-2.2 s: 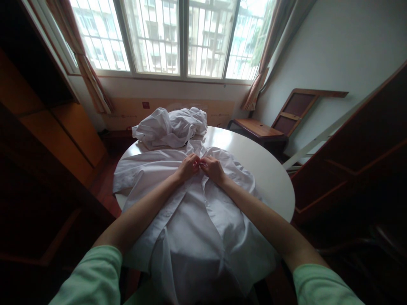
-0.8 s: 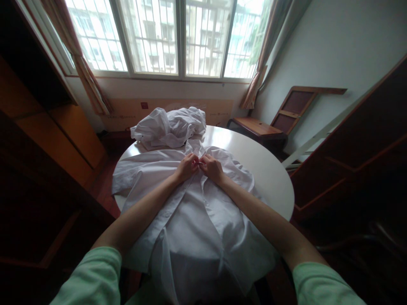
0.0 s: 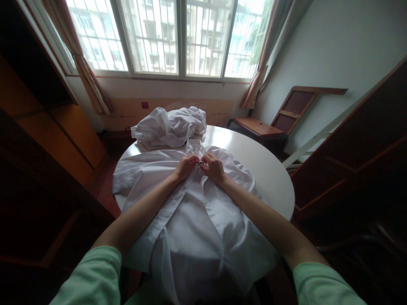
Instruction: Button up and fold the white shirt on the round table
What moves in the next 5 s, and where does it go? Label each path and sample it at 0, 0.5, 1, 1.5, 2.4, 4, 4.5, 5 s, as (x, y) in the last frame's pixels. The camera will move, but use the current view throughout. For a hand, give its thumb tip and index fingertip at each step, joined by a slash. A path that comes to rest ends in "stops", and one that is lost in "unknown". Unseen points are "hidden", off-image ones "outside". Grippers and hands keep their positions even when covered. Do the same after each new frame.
white button-up shirt: (196, 207) (196, 207) (196, 207) (196, 207) (196, 207) (205, 187) (202, 198) (202, 197)
left hand: (197, 162)/(199, 162) (199, 161)/(198, 160) (198, 159)/(196, 158) (199, 163)/(197, 159) (200, 170)/(197, 168) (187, 134)/(182, 124) (191, 167)/(189, 164) (193, 162)/(191, 159)
right hand: (202, 163)/(201, 164) (201, 164)/(201, 165) (199, 163)/(198, 163) (199, 164)/(198, 164) (202, 154)/(206, 164) (227, 136)/(234, 123) (209, 166)/(211, 163) (203, 157)/(205, 158)

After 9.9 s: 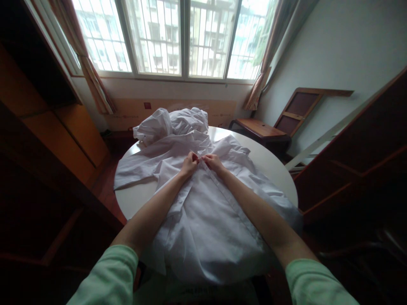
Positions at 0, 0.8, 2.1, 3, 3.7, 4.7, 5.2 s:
white button-up shirt: (203, 199) (204, 200) (204, 200) (204, 200) (204, 200) (201, 194) (200, 191)
left hand: (198, 160)/(197, 159) (198, 161)/(198, 160) (198, 162)/(198, 163) (200, 162)/(196, 163) (197, 162)/(198, 161) (166, 171)/(165, 163) (158, 149)/(156, 144)

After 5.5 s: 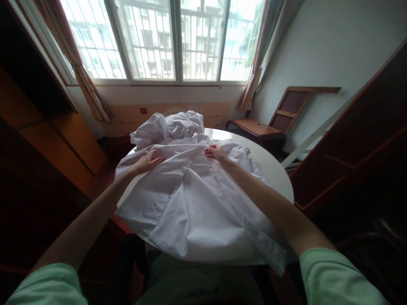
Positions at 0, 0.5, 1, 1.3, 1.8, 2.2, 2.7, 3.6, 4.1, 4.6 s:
white button-up shirt: (198, 191) (200, 194) (202, 195) (202, 195) (203, 194) (203, 196) (205, 197) (209, 198) stops
left hand: (163, 159)/(160, 154) (130, 216)/(143, 183) unknown
right hand: (206, 148)/(209, 148) (184, 169)/(184, 167) (204, 150)/(203, 143) (204, 155)/(206, 145) (211, 179)/(212, 178) (228, 218)/(239, 212) (243, 202)/(258, 202) (212, 167)/(211, 169) (209, 170)/(209, 170) (210, 171)/(210, 168)

